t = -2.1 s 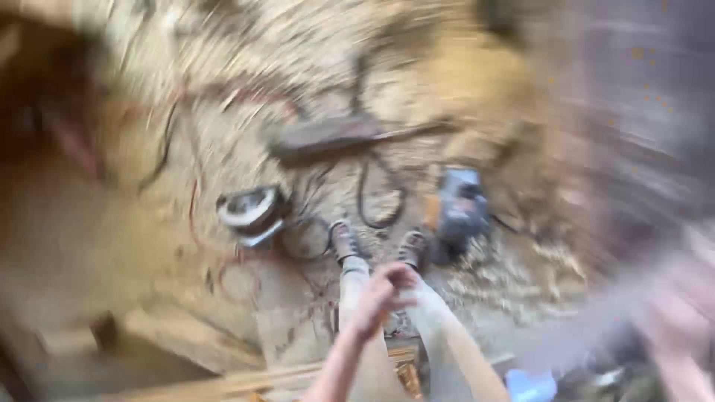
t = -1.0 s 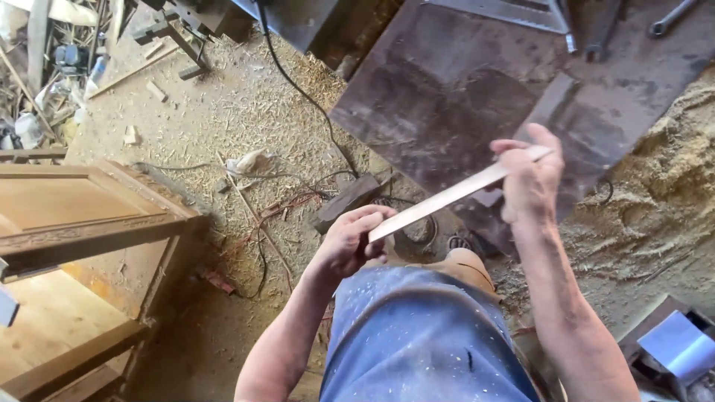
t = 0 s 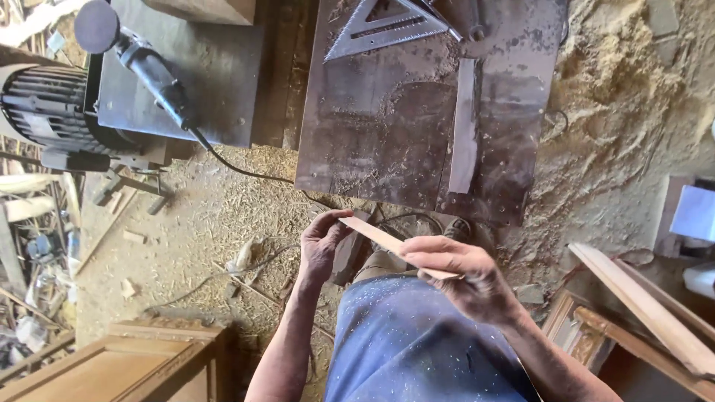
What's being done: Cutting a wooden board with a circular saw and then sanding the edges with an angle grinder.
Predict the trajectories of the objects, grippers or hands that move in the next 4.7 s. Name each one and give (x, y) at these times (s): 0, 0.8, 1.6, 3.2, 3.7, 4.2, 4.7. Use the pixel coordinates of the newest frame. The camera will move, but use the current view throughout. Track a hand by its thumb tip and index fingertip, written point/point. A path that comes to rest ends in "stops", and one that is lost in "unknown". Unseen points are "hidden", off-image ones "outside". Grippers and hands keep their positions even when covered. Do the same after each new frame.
plain wooden strip: (393, 245) (404, 174) (416, 203) (413, 181) (416, 184) (415, 182) (412, 180)
angle grinder: (143, 67) (143, 67) (146, 57) (541, 252) (483, 234) (471, 227) (457, 220)
left hand: (345, 218)/(346, 209) (349, 165)/(346, 156) (188, 96)/(165, 96) (388, 183)/(395, 166) (382, 177)/(386, 173) stops
right hand: (418, 271)/(406, 257) (458, 177)/(457, 193) (464, 205)/(481, 217) (514, 276)/(534, 263) (452, 261)/(480, 257) (445, 257)/(473, 250) (428, 254)/(459, 247)

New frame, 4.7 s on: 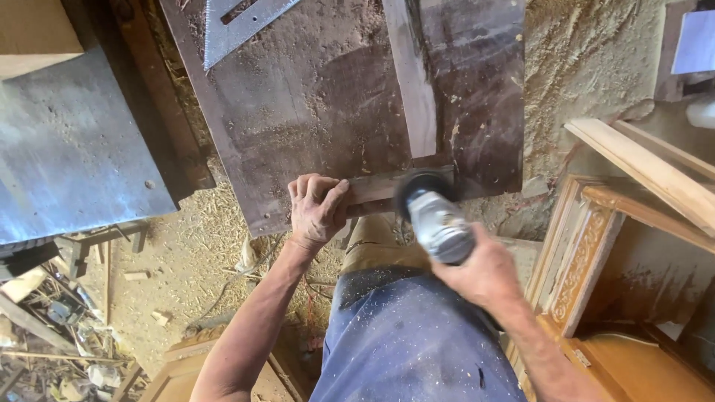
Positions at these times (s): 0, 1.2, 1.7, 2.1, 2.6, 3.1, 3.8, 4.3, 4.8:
plain wooden strip: (382, 186) (401, 182) (392, 185) (408, 181) (408, 182) (411, 183) (412, 184) (389, 188) (412, 183)
angle grinder: (449, 240) (458, 233) (445, 237) (509, 222) (500, 227) (502, 230) (492, 228) (452, 229) (487, 226)
left hand: (345, 193)/(346, 187) (364, 193)/(370, 182) (356, 193)/(366, 178) (356, 194)/(366, 179) (359, 193)/(368, 180) (365, 191)/(372, 183) (367, 188)/(374, 184) (355, 190)/(363, 171) (361, 190)/(368, 172)
right hand: (428, 269)/(459, 241) (434, 260)/(461, 235) (425, 259)/(452, 238) (472, 245)/(505, 226) (467, 255)/(499, 233) (465, 256)/(494, 235) (460, 257)/(490, 234) (431, 258)/(457, 234) (458, 253)/(486, 230)

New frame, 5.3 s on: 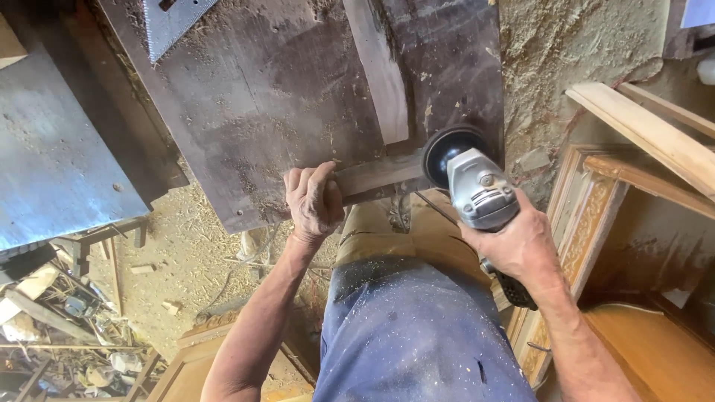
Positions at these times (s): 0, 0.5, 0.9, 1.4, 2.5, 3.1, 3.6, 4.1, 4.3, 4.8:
plain wooden strip: (385, 172) (382, 173) (385, 173) (386, 172) (386, 226) (387, 198) (416, 180) (416, 162) stops
angle grinder: (489, 207) (470, 209) (465, 217) (481, 215) (618, 259) (616, 264) (557, 253) (508, 220) (518, 219) (528, 188)
left hand: (330, 182)/(337, 166) (331, 183)/(338, 165) (331, 183)/(338, 163) (333, 183)/(338, 163) (342, 234)/(347, 226) (348, 229)/(355, 208) (363, 207)/(360, 192) (358, 205)/(365, 193) (357, 203)/(365, 192) (350, 202)/(360, 190)
right hand: (460, 227)/(498, 205) (441, 233)/(475, 208) (442, 242)/(475, 216) (452, 244)/(486, 212) (590, 261)/(606, 245) (587, 271)/(597, 261) (530, 272)/(559, 238) (485, 246)/(511, 225) (496, 239)/(520, 219) (510, 213)/(532, 193)

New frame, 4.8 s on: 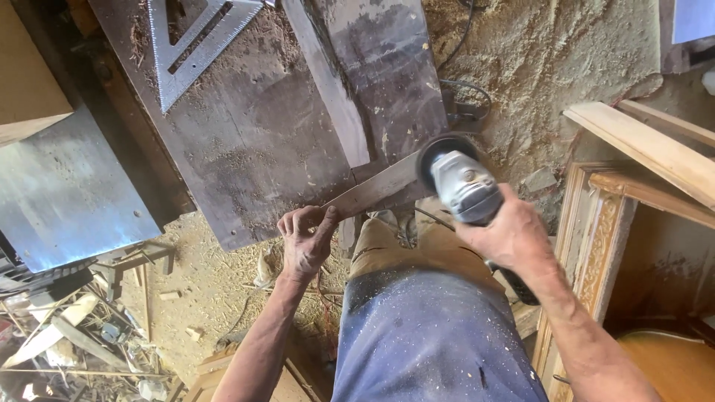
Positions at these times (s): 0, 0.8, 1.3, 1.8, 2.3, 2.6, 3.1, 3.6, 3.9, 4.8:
plain wooden strip: (382, 183) (384, 183) (378, 180) (390, 176) (378, 183) (382, 180) (386, 172) (378, 163) (304, 179) (370, 201)
angle grinder: (475, 201) (528, 195) (557, 230) (408, 247) (423, 233) (467, 206) (406, 238) (529, 177) (598, 195) (553, 251)
left hand: (327, 222)/(333, 210) (338, 225)/(326, 210) (323, 221)/(324, 211) (329, 222)/(330, 219) (326, 222)/(329, 218) (330, 222)/(332, 215) (330, 217)/(333, 213) (326, 223)/(330, 216) (349, 233)/(355, 244) (324, 220)/(327, 214)
right hand: (458, 224)/(482, 206) (501, 219)/(518, 205) (527, 252)/(548, 239) (401, 278)/(426, 247) (411, 260)/(439, 232) (447, 234)/(479, 209) (402, 268)/(427, 229) (502, 204)/(524, 190) (570, 209)/(590, 175) (522, 271)/(541, 252)

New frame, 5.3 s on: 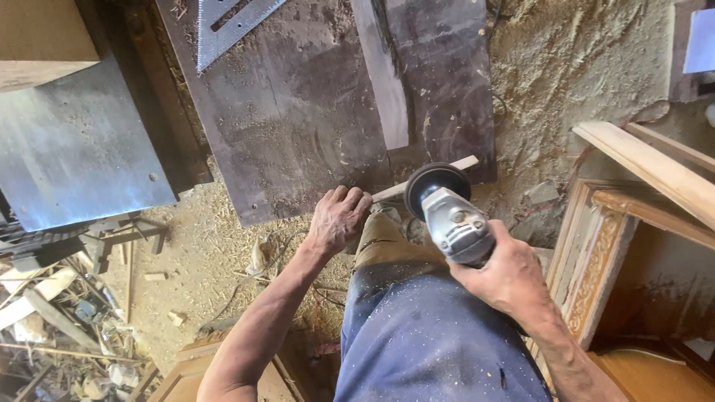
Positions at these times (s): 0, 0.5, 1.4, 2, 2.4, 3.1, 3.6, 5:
plain wooden strip: (407, 186) (413, 175) (410, 174) (396, 179) (321, 178) (275, 160) stops
wooden strip with dark bark edge: (383, 67) (383, 67) (383, 67) (383, 67) (383, 67) (392, 58) (422, 123) (404, 158)
angle grinder: (466, 238) (519, 222) (501, 217) (599, 227) (593, 239) (611, 247) (607, 260) (474, 192)
left hand: (362, 203)/(365, 201) (362, 202)/(365, 200) (362, 202)/(363, 200) (357, 207)/(353, 189) (267, 191)/(275, 179) (406, 132)/(406, 96) (391, 207)/(408, 159) (364, 186)/(364, 176)
right hand: (449, 266)/(477, 243) (489, 242)/(522, 225) (480, 238)/(510, 219) (567, 242)/(579, 235) (566, 250)/(579, 246) (584, 259)/(592, 250) (581, 268)/(591, 262) (462, 218)/(488, 195)

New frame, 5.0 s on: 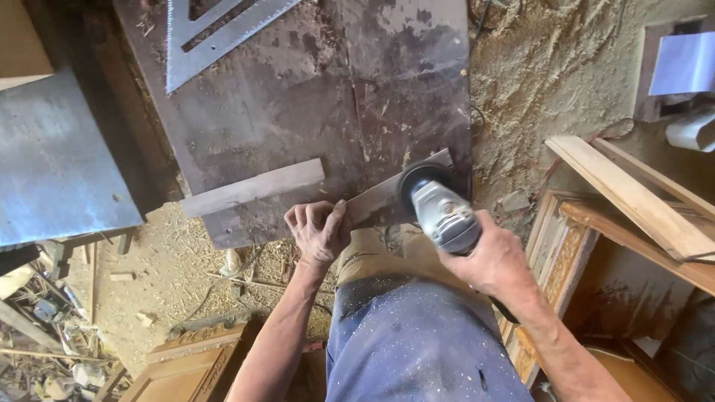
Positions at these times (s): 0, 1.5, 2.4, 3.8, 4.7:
angle grinder: (452, 228) (484, 232) (451, 231) (426, 242) (611, 254)
right hand: (439, 254)/(465, 230) (461, 257)/(493, 232) (435, 261)/(464, 232) (416, 267)/(441, 236) (578, 264)/(590, 253)

